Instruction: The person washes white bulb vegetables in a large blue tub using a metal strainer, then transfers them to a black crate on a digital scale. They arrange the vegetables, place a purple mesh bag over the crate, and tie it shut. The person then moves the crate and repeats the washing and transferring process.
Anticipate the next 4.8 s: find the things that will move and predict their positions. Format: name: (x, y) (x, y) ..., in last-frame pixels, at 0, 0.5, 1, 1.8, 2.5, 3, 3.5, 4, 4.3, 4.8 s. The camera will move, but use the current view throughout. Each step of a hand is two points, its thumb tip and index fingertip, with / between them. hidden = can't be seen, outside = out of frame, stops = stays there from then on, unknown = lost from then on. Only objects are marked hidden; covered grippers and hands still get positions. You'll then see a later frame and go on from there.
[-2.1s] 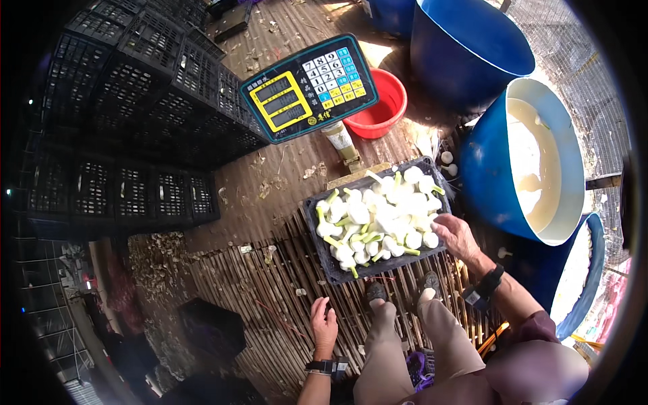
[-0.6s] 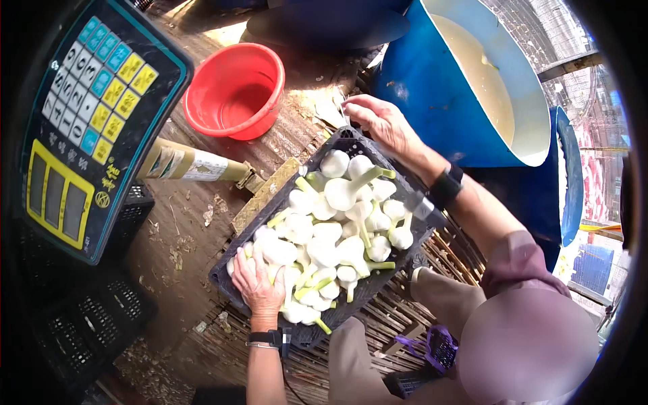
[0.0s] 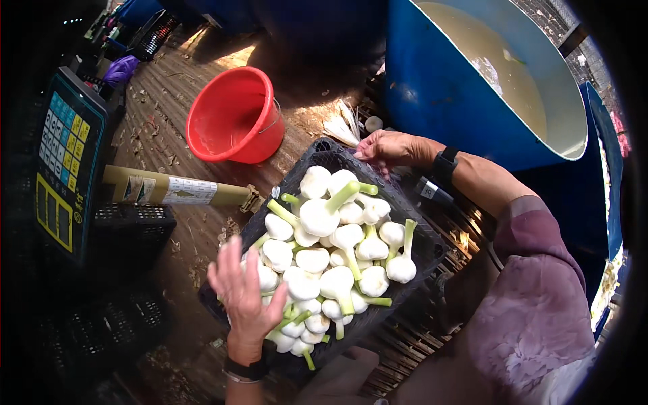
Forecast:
purple mesh bag: (359, 167) (344, 165) (373, 218) (438, 244) (371, 316) (362, 328) (359, 326) (323, 366) (299, 359) (336, 326)
left hand: (282, 282)/(255, 246) (357, 234)/(358, 220) (354, 228)/(354, 207) (402, 325)/(401, 316) (330, 343)/(342, 337) (298, 386)/(307, 368) (303, 357)/(305, 363) (270, 396)/(273, 398) (225, 378)/(231, 374) (202, 292)/(210, 289)
right hand: (355, 153)/(364, 164) (322, 141)/(329, 147) (358, 205)/(357, 187) (465, 257)/(479, 265) (383, 299)/(378, 286) (383, 295)/(382, 289) (386, 296)/(385, 289) (387, 296)/(384, 292) (389, 294)/(389, 289) (391, 293)/(390, 290)

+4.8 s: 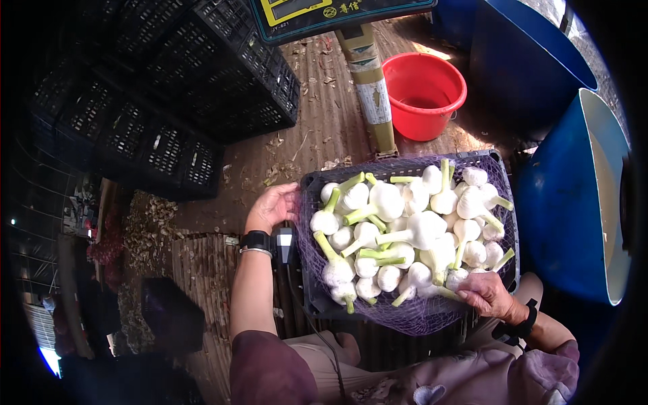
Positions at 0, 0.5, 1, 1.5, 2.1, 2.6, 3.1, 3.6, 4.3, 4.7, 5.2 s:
purple mesh bag: (395, 294) (392, 292) (374, 267) (457, 250) (477, 242) (463, 215) (464, 215) (465, 189) (425, 233) (430, 221) (414, 210)
left hand: (294, 183)/(301, 186) (303, 184)/(307, 188) (263, 138)/(265, 138) (313, 363)/(297, 269) (456, 263)/(467, 259) (447, 255)/(469, 252) (461, 219)/(465, 210) (400, 274)/(406, 256) (294, 222)/(265, 172) (397, 200)/(409, 203) (392, 223)/(399, 205)
right hand: (460, 296)/(460, 293) (460, 295)/(459, 291) (457, 297)/(456, 293) (524, 257)/(514, 271) (540, 235)/(528, 232) (489, 160)/(485, 159) (454, 288)/(482, 193) (453, 196)/(446, 188) (420, 245)/(413, 235) (422, 233)/(420, 222) (400, 218)/(395, 216)

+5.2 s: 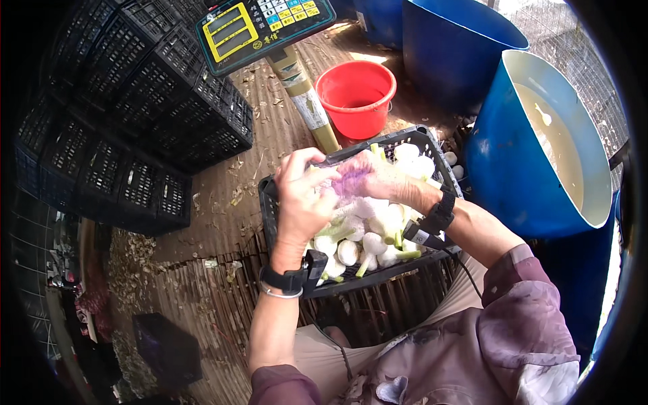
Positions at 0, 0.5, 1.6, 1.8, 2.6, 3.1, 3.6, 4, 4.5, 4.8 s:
purple mesh bag: (350, 180) (319, 204) (329, 199) (328, 203) (345, 201) (354, 187) (382, 192) (402, 190) (393, 175) (358, 189)
white tie string: hidden hidden hidden (454, 192) (433, 225) (274, 219) hidden hidden hidden hidden
left hand: (332, 192)/(334, 176) (380, 202)/(357, 188) (352, 199)/(349, 207) (351, 201)/(349, 207) (352, 197)/(356, 194) (351, 196)/(355, 197) (377, 193)/(373, 194) (391, 196)/(389, 197) (392, 179)/(391, 176) (365, 187)/(370, 179)
right hand: (341, 190)/(338, 191) (325, 207)/(328, 193) (457, 192)/(455, 194) (459, 198)/(461, 201) (443, 226)/(440, 231) (286, 209)/(275, 209) (389, 259)/(391, 259) (345, 192)/(356, 178) (381, 135)/(377, 140) (404, 239)/(393, 236)

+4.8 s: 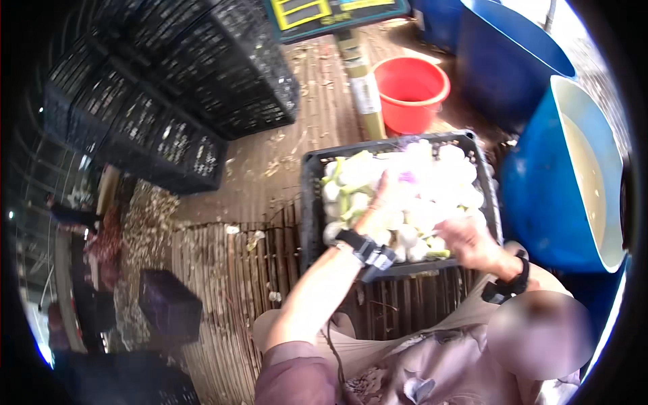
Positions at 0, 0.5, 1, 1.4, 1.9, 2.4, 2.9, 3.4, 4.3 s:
purple mesh bag: (408, 179) (414, 185) (434, 215) (435, 226) (409, 192) (429, 224) (454, 241) (460, 231) (472, 212)
white tie string: hidden (396, 214) (375, 154) (402, 146) (397, 232) (429, 178) (430, 169) (433, 162) (436, 151)
left hand: (416, 179)/(421, 173) (422, 191)/(422, 188) (428, 211)/(427, 211) (433, 205)/(434, 203) (420, 201)/(424, 205) (424, 216)/(426, 215) (441, 223)/(440, 221) (446, 223)/(446, 224) (451, 218)/(445, 212)
right hand: (443, 237)/(434, 232) (354, 217)/(348, 207) (409, 169)/(422, 161) (403, 142)/(409, 143) (398, 269)/(396, 259) (458, 180)/(459, 177) (427, 158)/(426, 166) (405, 225)/(400, 219) (430, 168)/(437, 169)

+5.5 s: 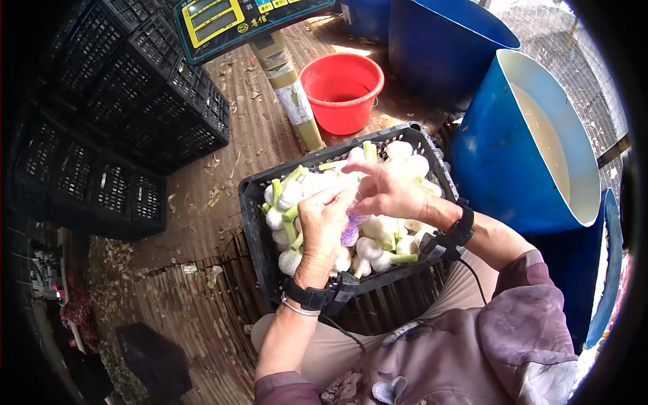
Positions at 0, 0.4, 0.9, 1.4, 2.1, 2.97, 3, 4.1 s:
black crate of garlic bulbs: (350, 214) (350, 214) (350, 214) (350, 214) (357, 229) (364, 235) (366, 234) (182, 192)
purple mesh bag: (351, 225) (353, 223) (353, 221) (358, 214) (375, 243) stops
white tie string: (352, 190) (345, 203) (380, 191) (361, 188) (344, 201) stops
left hand: (348, 191)/(353, 192) (344, 188)/(350, 187) (361, 203)/(353, 199) (342, 204)/(338, 202) (268, 235)/(264, 239) (274, 242)/(273, 255) (275, 241)/(275, 255) (149, 210)/(148, 212)
right hand: (360, 210)/(345, 174) (372, 211)/(361, 205) (371, 189)/(372, 197) (374, 193)/(369, 188) (444, 185)/(443, 185) (447, 196)/(450, 197) (448, 196)/(451, 198) (229, 168)/(239, 171)

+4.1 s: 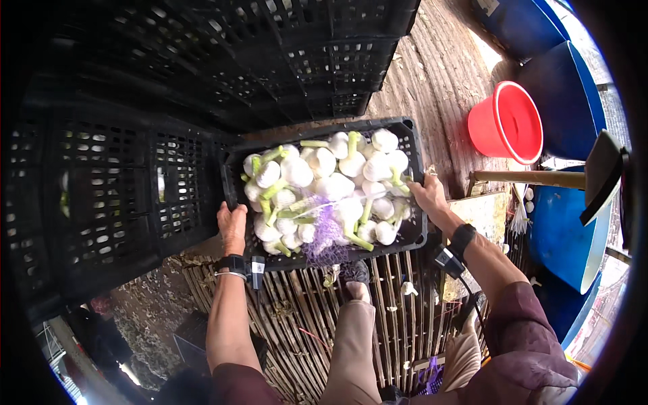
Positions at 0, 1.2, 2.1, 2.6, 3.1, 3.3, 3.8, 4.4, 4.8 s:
black crate of garlic bulbs: (324, 194) (348, 191) (348, 191) (348, 191) (348, 191) (348, 191) (348, 191) (348, 191) hidden
empty black crate with purple mesh liner: hidden hidden outside outside outside outside outside (546, 347) (530, 346)
right hand: (413, 184)/(416, 185) (506, 337)/(509, 331) outside/(471, 404) outside outside outside outside (524, 387)/(527, 383) (495, 381)/(499, 376)

